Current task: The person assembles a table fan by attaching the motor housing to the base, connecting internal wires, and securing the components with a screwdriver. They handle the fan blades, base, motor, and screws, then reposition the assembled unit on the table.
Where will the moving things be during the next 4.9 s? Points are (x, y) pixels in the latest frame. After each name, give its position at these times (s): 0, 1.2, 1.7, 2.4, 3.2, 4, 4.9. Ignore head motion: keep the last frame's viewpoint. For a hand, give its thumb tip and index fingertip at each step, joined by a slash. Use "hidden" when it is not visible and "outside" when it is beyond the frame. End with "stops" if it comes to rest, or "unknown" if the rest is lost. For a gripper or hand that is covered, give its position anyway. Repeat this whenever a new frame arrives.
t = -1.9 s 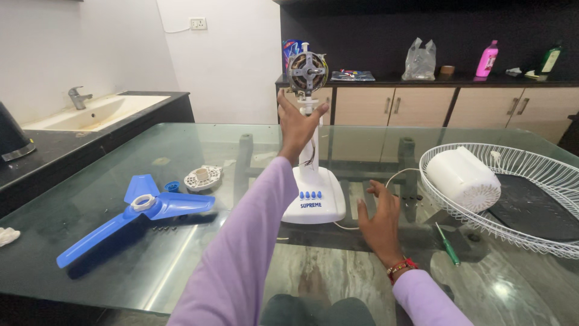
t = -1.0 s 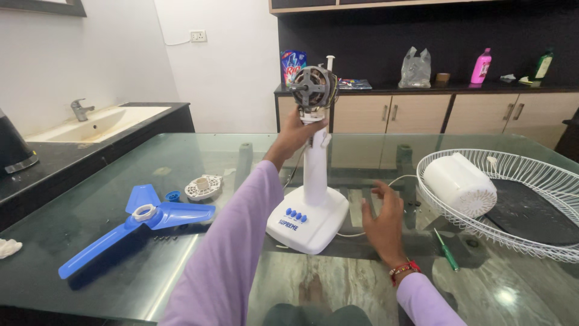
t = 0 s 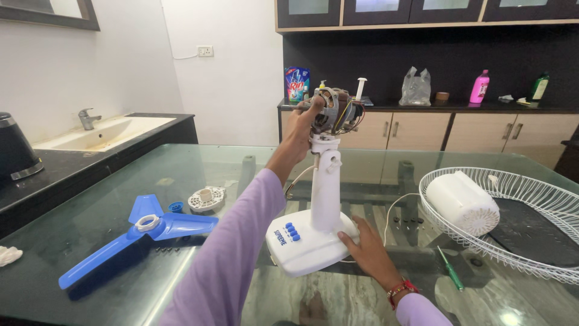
white table fan body with exposed motor: (324, 194) (318, 190) (325, 193) (336, 213) (333, 221) (332, 219) (332, 215)
left hand: (319, 99)/(318, 101) (303, 84)/(308, 98) (306, 100)/(314, 118) (303, 150)/(316, 162) (305, 164)/(318, 176) (307, 165)/(319, 181) (311, 161)/(304, 185)
right hand: (341, 233)/(352, 216) (329, 260)/(337, 210) (347, 248)/(341, 222) (372, 212)/(370, 205) (369, 206)/(367, 202) (368, 205)/(367, 201) (372, 203)/(371, 200)

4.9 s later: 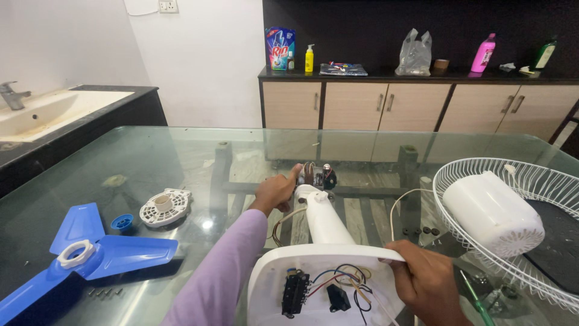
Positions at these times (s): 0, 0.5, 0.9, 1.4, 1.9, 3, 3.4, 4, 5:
white table fan body with exposed motor: (327, 255) (334, 272) (343, 278) (336, 292) (332, 269) (311, 281) (321, 284) (317, 245) (316, 238)
left hand: (297, 166)/(287, 198) (262, 210)/(257, 200) (188, 225)/(246, 212) (251, 303)/(274, 243) (254, 258)/(258, 236) outside (293, 322)/(280, 277) (248, 251)/(245, 211) (226, 269)/(220, 267)
right hand: (393, 253)/(390, 248) (396, 251)/(396, 236) (408, 276)/(431, 237) (404, 286)/(430, 254) (392, 283)/(415, 240) (455, 298)/(350, 281) (417, 271)/(416, 238) (380, 244)/(380, 222) (457, 303)/(453, 280)

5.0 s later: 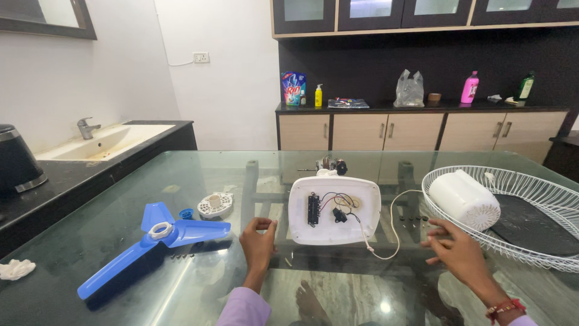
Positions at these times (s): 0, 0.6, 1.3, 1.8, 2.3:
right hand: (427, 237)/(426, 226) (465, 254)/(469, 254) (404, 207)/(404, 206) (458, 215)/(459, 210) (492, 222)/(495, 221)

